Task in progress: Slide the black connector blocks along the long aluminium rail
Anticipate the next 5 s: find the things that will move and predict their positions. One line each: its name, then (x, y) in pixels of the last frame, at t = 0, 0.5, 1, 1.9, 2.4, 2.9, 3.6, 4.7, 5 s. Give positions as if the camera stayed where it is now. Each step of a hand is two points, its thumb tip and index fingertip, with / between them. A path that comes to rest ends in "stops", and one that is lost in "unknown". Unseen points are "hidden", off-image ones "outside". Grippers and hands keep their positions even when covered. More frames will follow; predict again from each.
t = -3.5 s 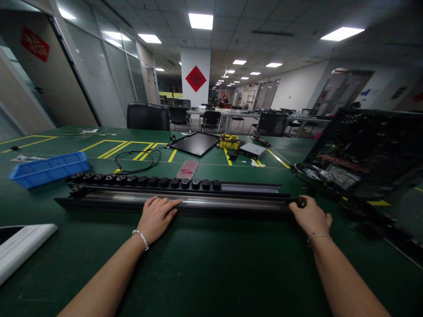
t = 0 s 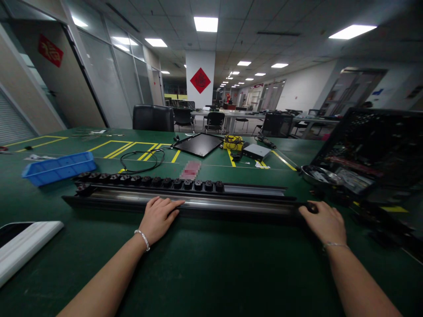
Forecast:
black connector block: (311, 208) (312, 208) (313, 208) (315, 208) (316, 208) (317, 208) (319, 208) stops
right hand: (301, 207)/(306, 205) (302, 205)/(307, 205) (303, 206)/(308, 204) (305, 207)/(310, 204) (306, 207)/(310, 204) (307, 207)/(311, 204) (309, 207)/(313, 203) stops

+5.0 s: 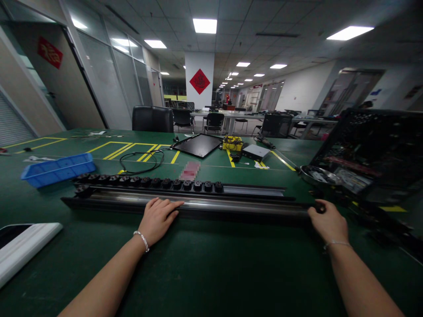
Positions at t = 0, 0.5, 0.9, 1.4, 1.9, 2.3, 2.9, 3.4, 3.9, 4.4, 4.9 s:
black connector block: (320, 208) (321, 209) (323, 208) (324, 208) (324, 209) (325, 209) (328, 209) (330, 210) (332, 210) (334, 211) (336, 212)
right hand: (311, 207)/(315, 202) (312, 208)/(316, 202) (313, 207)/(317, 202) (314, 208)/(319, 202) (314, 208)/(322, 201) (315, 208)/(323, 202) (316, 208)/(327, 204) (318, 208)/(326, 207) (319, 208)/(327, 207) (322, 208)/(330, 208) (324, 208)/(331, 207)

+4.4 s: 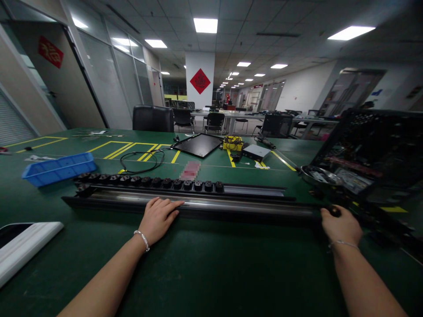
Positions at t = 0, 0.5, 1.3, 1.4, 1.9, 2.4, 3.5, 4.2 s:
black connector block: (334, 211) (336, 212) (342, 212) (344, 213) hidden hidden hidden hidden
left hand: (176, 210)/(183, 203) (176, 210)/(183, 203) (176, 211)/(183, 203) (176, 210)/(183, 203) (176, 210)/(183, 203) (177, 211)/(183, 203) (113, 194)/(89, 190) (103, 190)/(77, 185)
right hand: (323, 208)/(330, 208) (325, 209)/(332, 207) (329, 209)/(337, 209) (330, 209)/(340, 209) unknown

